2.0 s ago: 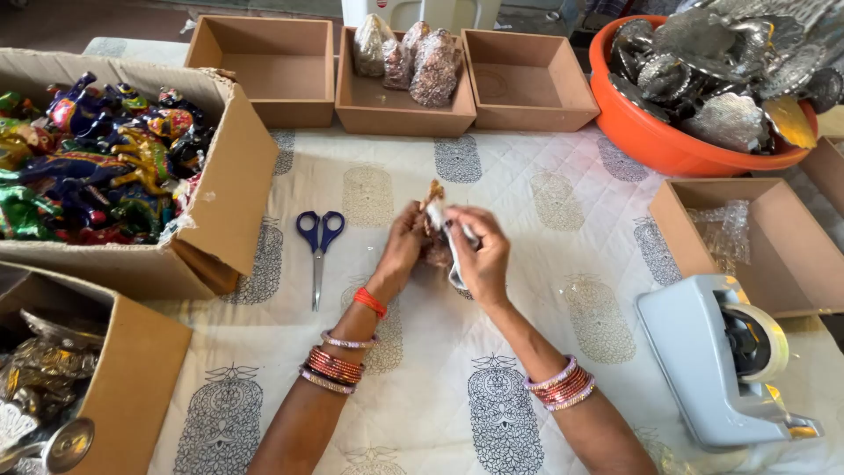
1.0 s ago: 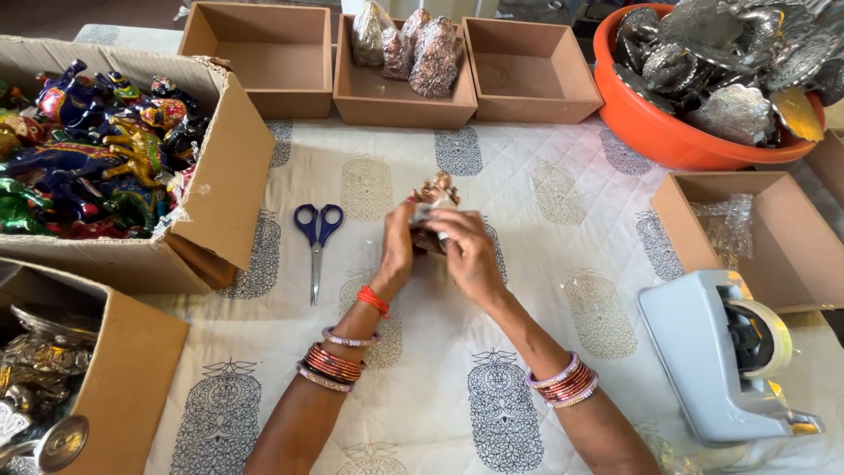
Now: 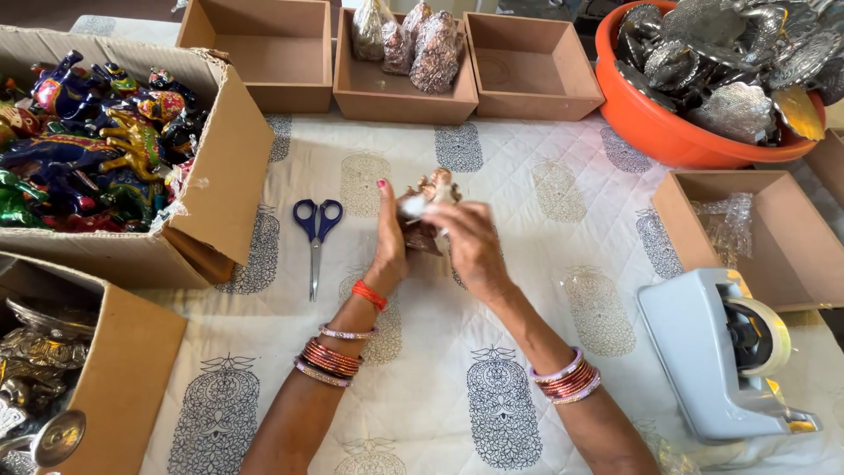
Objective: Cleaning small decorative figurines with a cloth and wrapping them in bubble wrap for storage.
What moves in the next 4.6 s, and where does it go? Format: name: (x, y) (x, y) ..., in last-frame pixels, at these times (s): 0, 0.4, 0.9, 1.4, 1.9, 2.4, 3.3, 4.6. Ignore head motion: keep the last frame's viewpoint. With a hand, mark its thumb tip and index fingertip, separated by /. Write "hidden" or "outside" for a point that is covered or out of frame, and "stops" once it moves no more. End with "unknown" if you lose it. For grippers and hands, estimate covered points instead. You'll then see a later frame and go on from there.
small copper deity figurine: (429, 211) (416, 205) (412, 204) (418, 204) (433, 208) (433, 214) (417, 205) (418, 203)
white cleaning cloth: (425, 206) (410, 216) (414, 216) (420, 200) (433, 211) (436, 194) (405, 216) (420, 225)
left hand: (383, 186)/(429, 198) (374, 182)/(417, 196) (377, 180)/(422, 184) (390, 185)/(426, 190) (406, 190)/(432, 192) (410, 187)/(440, 195) (385, 184)/(420, 202) (397, 185)/(415, 182)
right hand: (447, 223)/(427, 216) (440, 242)/(412, 229) (435, 241)/(415, 226) (435, 242)/(416, 212) (437, 232)/(418, 219) (442, 224)/(430, 207) (431, 241)/(408, 228) (448, 238)/(423, 226)

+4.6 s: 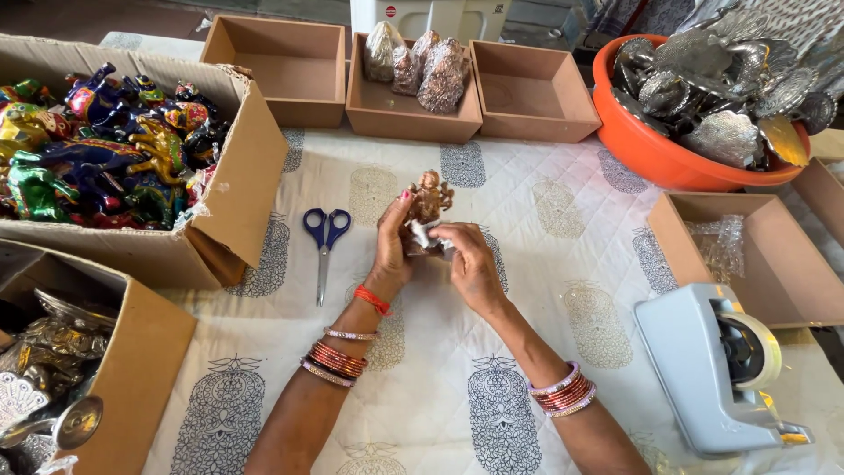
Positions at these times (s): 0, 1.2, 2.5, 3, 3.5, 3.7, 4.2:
white cleaning cloth: (427, 235) (415, 237) (426, 234) (415, 239) (426, 246) (413, 247) (417, 242)
left hand: (408, 196)/(424, 194) (411, 200)/(418, 203) (418, 205)/(425, 210) (397, 198)/(424, 201) (400, 198)/(426, 203) (401, 198)/(425, 205) (399, 204)/(416, 210)
right hand: (453, 248)/(431, 236) (420, 264)/(403, 258) (446, 252)/(430, 244) (441, 252)/(425, 246) (449, 251)/(435, 245) (425, 267)/(408, 259) (421, 267)/(409, 261)

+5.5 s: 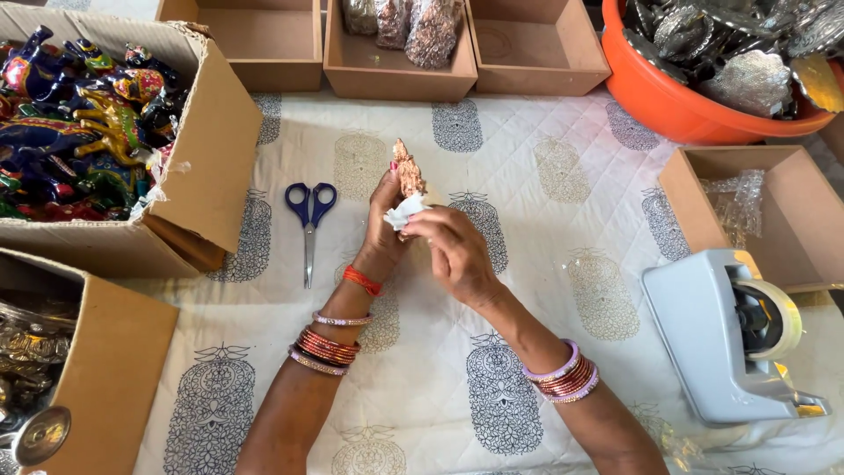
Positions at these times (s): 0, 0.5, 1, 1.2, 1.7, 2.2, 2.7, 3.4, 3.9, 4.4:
small copper deity figurine: (409, 186) (395, 185) (426, 176) stops
white cleaning cloth: (407, 211) (407, 210) (428, 194) (443, 197) (442, 207) (438, 213) (432, 208) (435, 202) (422, 208) (430, 207)
left hand: (389, 170)/(412, 174) (366, 170)/(397, 179) (397, 171)/(438, 185) (409, 177)/(435, 181) (411, 177)/(434, 173) (405, 177)/(426, 171) (402, 176)/(424, 173) (389, 170)/(423, 175) (391, 173)/(420, 166) (393, 172)/(423, 167)
right hand: (427, 234)/(408, 229) (417, 240)/(390, 231) (430, 226)/(422, 215) (447, 212)/(449, 192) (445, 217)/(443, 210) (441, 214)/(437, 209) (440, 219)/(430, 212) (427, 232)/(421, 216) (431, 228)/(421, 218) (440, 228)/(433, 214)

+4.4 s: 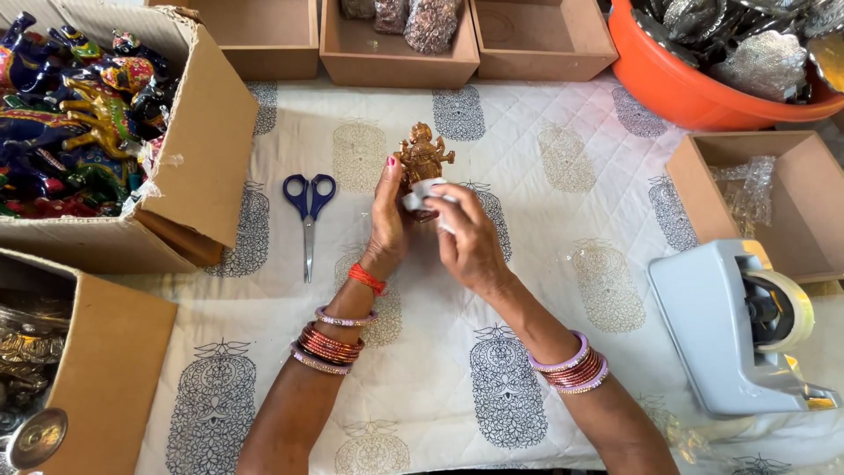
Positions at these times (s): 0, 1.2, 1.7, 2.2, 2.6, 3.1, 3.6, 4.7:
small copper deity figurine: (421, 170) (437, 185) (444, 198) (441, 191) (447, 207) (448, 206) (455, 209) (433, 176)
white cleaning cloth: (427, 197) (450, 161) (461, 170) (452, 175) (462, 166) (466, 163) (473, 169) (432, 199)
left hand: (389, 160)/(420, 155) (417, 166)/(440, 171) (432, 171)/(452, 185) (423, 171)/(451, 175) (436, 179)/(459, 185) (439, 175)/(463, 187) (440, 179)/(462, 186) (417, 165)/(431, 171)
right hand: (438, 218)/(431, 203) (451, 201)/(441, 177) (463, 191)/(455, 175) (442, 207)/(431, 187) (451, 196)/(442, 179) (461, 189)/(455, 168) (483, 178)/(476, 158) (436, 218)/(418, 216)

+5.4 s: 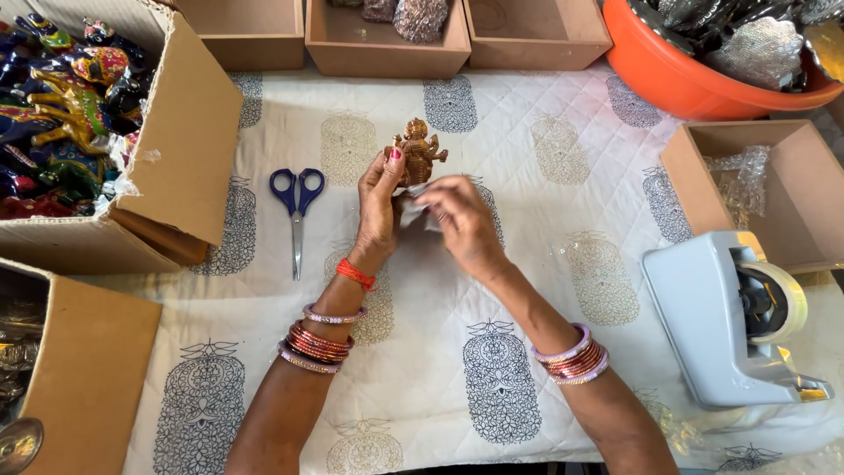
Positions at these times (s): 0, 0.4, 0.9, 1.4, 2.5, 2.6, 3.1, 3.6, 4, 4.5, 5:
small copper deity figurine: (415, 162) (412, 164) (423, 168) (423, 173) (418, 171) (414, 173) (408, 170) (388, 165) (424, 158) (408, 153) (410, 146)
white cleaning cloth: (422, 206) (449, 204) (430, 198) (439, 199) (422, 204) (422, 204) (410, 208) (400, 213) (438, 202) (432, 212) (423, 196)
left hand: (397, 153)/(414, 152) (388, 149)/(411, 151) (413, 159)/(425, 159) (412, 157)/(430, 157) (398, 150)/(418, 156) (395, 152)/(419, 158) (387, 152)/(407, 153) (366, 144)/(384, 160) (417, 171)/(417, 149) (409, 158)/(404, 150) (413, 164)/(406, 137)
right hand: (428, 209)/(419, 203) (454, 191)/(444, 184) (435, 201)/(432, 183) (444, 192)/(442, 186) (435, 199)/(437, 192) (440, 197)/(440, 193) (420, 210)/(421, 204) (396, 229)/(397, 225) (437, 198)/(437, 189) (430, 200)/(431, 187) (418, 214)/(413, 204)

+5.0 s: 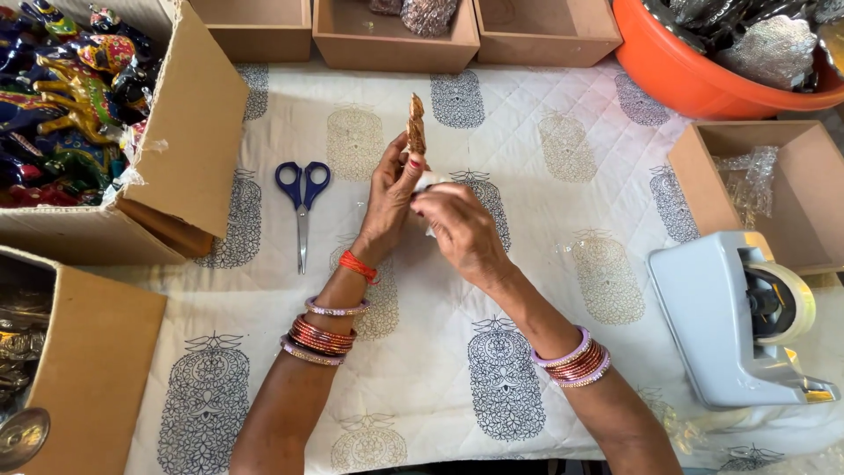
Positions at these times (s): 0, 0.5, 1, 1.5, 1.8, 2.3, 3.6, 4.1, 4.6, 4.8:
small copper deity figurine: (417, 141) (464, 169) (428, 157) (427, 155) (422, 133) (430, 144) (436, 146) (438, 143) (436, 141) (450, 146)
white cleaning cloth: (430, 191) (444, 209) (441, 204) (473, 180) (461, 165) (449, 176) (442, 180) (439, 174) (439, 175) (457, 172)
left hand: (420, 159)/(413, 132) (449, 180)/(441, 160) (422, 166)/(409, 155) (431, 172)/(413, 157) (418, 161)/(424, 158) (441, 184)/(441, 152) (430, 177)/(438, 162) (429, 183)/(443, 158) (430, 179)/(441, 156) (437, 178)/(449, 161)
right hand: (424, 209)/(420, 199) (437, 199)/(441, 188) (442, 208)/(441, 192) (482, 180)/(488, 156) (475, 178)/(472, 161) (461, 185)/(449, 172) (457, 189)/(447, 174) (458, 183)/(445, 172) (462, 186)/(445, 175) (470, 185)/(462, 165)

